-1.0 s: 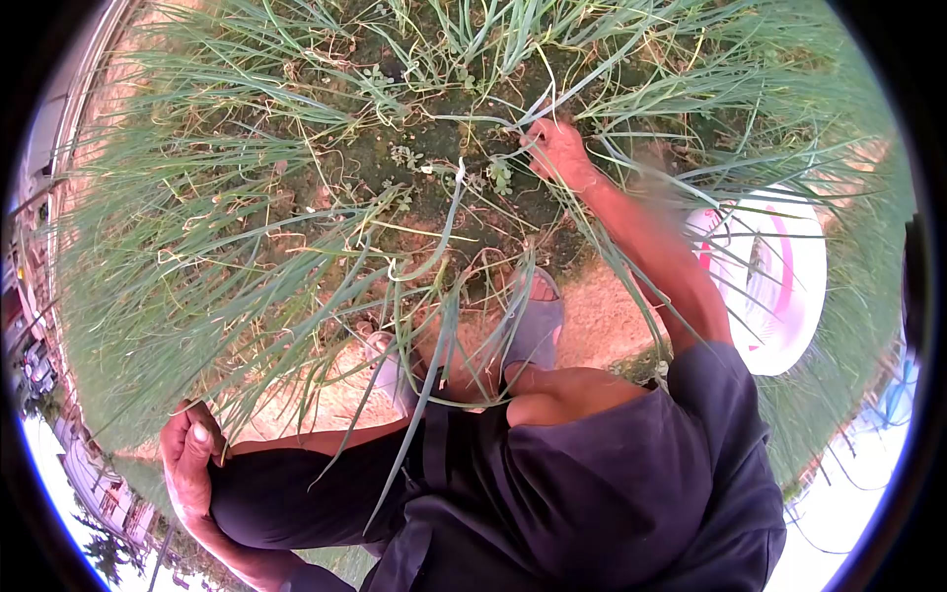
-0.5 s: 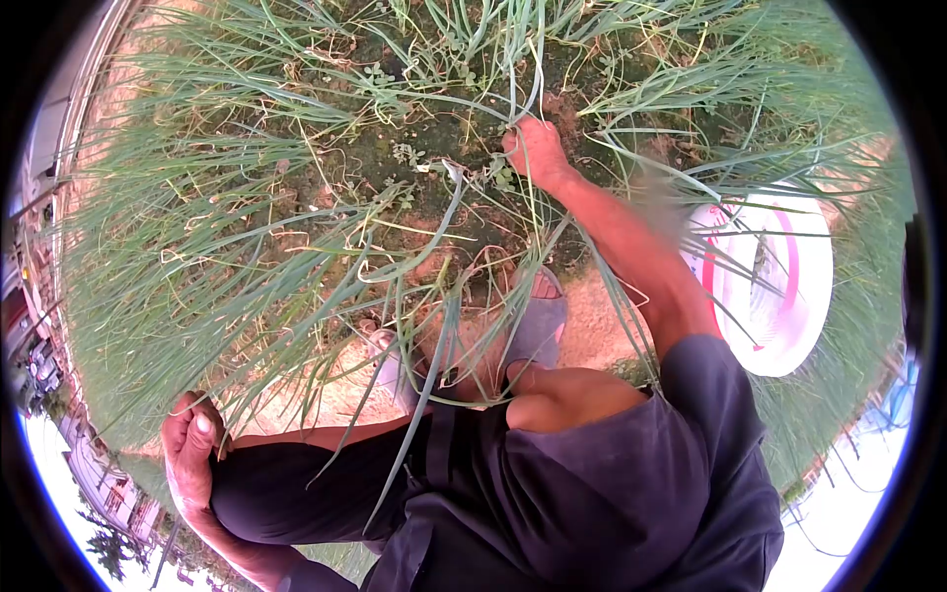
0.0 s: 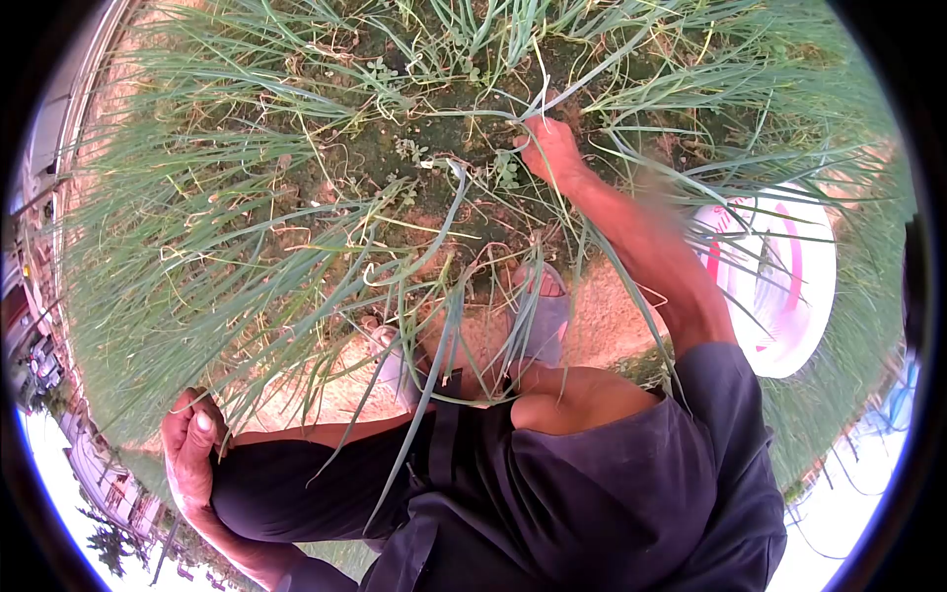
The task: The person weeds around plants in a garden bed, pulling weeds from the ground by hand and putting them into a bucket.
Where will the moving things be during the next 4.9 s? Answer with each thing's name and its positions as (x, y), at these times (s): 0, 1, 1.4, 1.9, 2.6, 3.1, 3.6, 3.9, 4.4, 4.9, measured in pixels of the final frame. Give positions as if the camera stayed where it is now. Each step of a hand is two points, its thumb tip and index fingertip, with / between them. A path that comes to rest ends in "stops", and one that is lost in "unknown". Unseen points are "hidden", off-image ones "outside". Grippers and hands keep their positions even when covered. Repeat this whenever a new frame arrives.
small leafy green weeds: (505, 170) (505, 170) (503, 164) (481, 169) hidden hidden hidden hidden hidden hidden
left hand: (200, 413)/(213, 430) (200, 408)/(213, 426) (201, 411)/(210, 420) (202, 407)/(214, 424) (202, 421)/(208, 425) (201, 426)/(215, 437) (197, 424)/(214, 437) (166, 453)/(180, 450) (195, 480)/(194, 469) (199, 487)/(208, 481)
right hand: (516, 140)/(528, 135) (522, 167)/(509, 153) (521, 164)/(522, 162) (486, 179)/(490, 163) (490, 174)/(490, 166) (554, 111)/(555, 112) (527, 156)/(526, 146) (523, 238)/(506, 224) (455, 197)/(457, 190) (459, 185)/(459, 171)

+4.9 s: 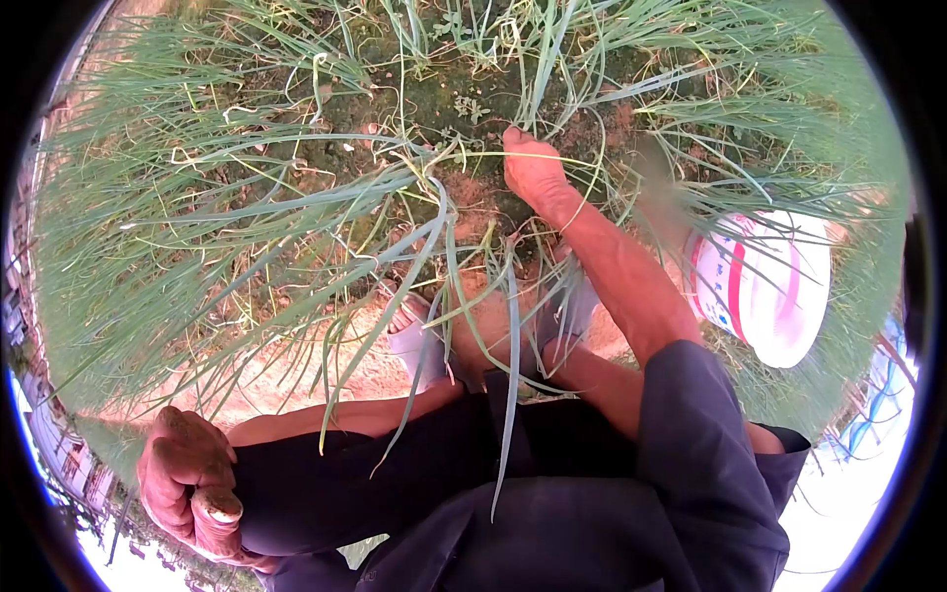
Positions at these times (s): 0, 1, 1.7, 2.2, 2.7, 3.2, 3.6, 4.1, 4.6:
small leafy green weeds: hidden (471, 167) (463, 155) (443, 144) (443, 146) (441, 151) (437, 172) (426, 159) (421, 160)
left hand: (222, 502)/(222, 484) (275, 532)/(245, 496) (263, 520)/(239, 489) (256, 504)/(238, 478) (264, 500)/(239, 470) (271, 501)/(241, 470) (277, 507)/(246, 476) (268, 508)/(243, 473) (278, 511)/(243, 476)
right hand: (514, 154)/(516, 140) (465, 166)/(465, 163) (469, 160)/(469, 148) (454, 153)/(448, 129) (457, 158)/(448, 139) (448, 158)/(444, 148) (438, 184)/(427, 151) (435, 168)/(419, 154) (430, 168)/(420, 158)

